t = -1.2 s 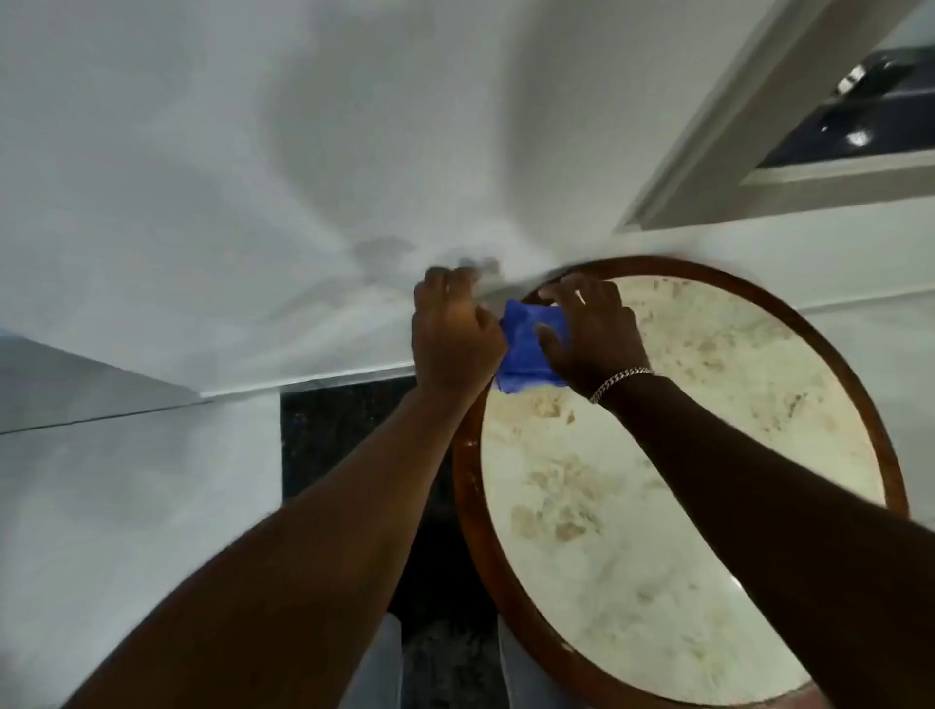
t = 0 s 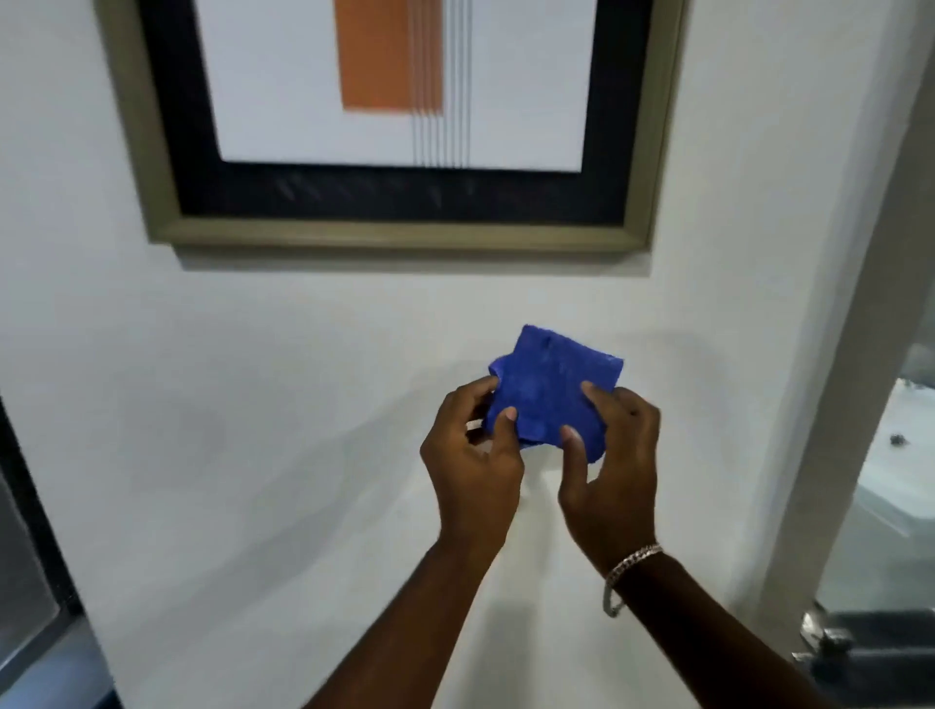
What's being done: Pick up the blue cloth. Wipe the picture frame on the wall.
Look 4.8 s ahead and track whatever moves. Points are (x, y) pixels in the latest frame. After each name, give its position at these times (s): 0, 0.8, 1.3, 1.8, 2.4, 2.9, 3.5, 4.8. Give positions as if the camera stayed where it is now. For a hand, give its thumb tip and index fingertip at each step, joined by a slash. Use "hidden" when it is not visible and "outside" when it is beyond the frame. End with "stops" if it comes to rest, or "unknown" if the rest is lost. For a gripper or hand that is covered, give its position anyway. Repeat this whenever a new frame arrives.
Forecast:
blue cloth: (554, 389) (535, 221) (525, 203) (516, 219) (470, 215) (496, 206) (432, 217) (352, 204)
left hand: (508, 413)/(495, 383) (367, 75)/(381, 58) (368, 85)/outside (368, 101)/outside (353, 104)/outside (349, 103)/outside (347, 87)/outside (320, 67)/outside
right hand: (575, 425)/(596, 383) (495, 252)/(519, 214) (476, 219)/(499, 193) (472, 235)/(494, 204) (433, 244)/(458, 198) (453, 219)/(485, 184) (383, 216)/(417, 188) (303, 206)/(329, 183)

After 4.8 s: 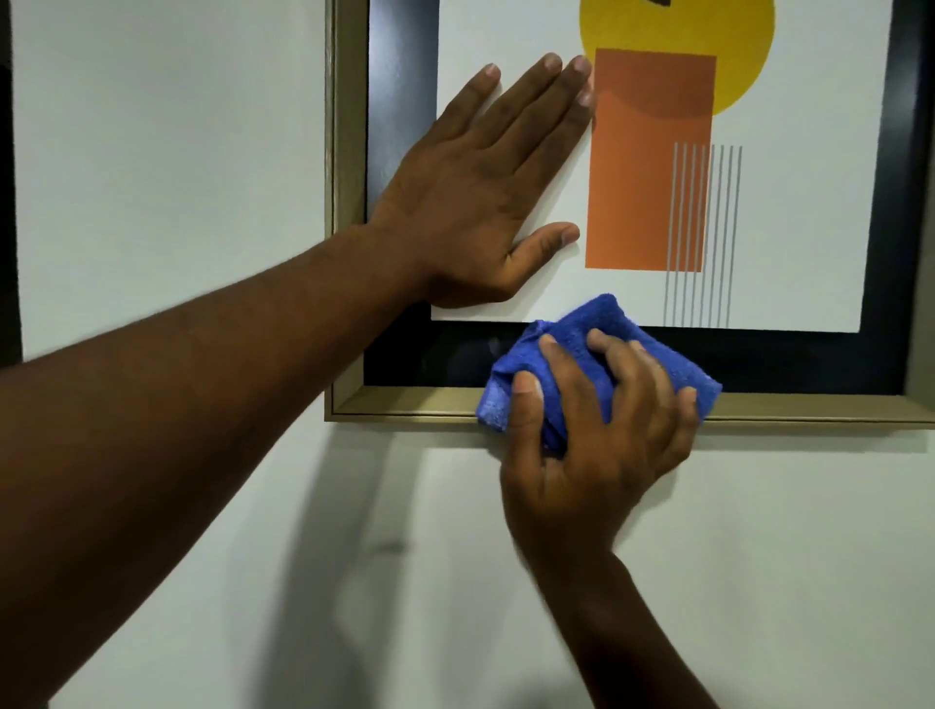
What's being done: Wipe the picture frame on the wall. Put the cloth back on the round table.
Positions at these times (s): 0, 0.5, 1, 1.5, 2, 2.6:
blue cloth: (596, 374) (517, 391) (466, 379) (613, 393) (695, 400) outside
left hand: (573, 221)/(580, 83) (572, 219)/(574, 82) (563, 198)/(572, 81) (557, 210)/(566, 95) (657, 419)/(590, 369) outside
right hand: (532, 375)/(554, 344) (454, 397)/(475, 355) (397, 393)/(425, 342) (558, 438)/(582, 374) (702, 431)/(697, 393) outside

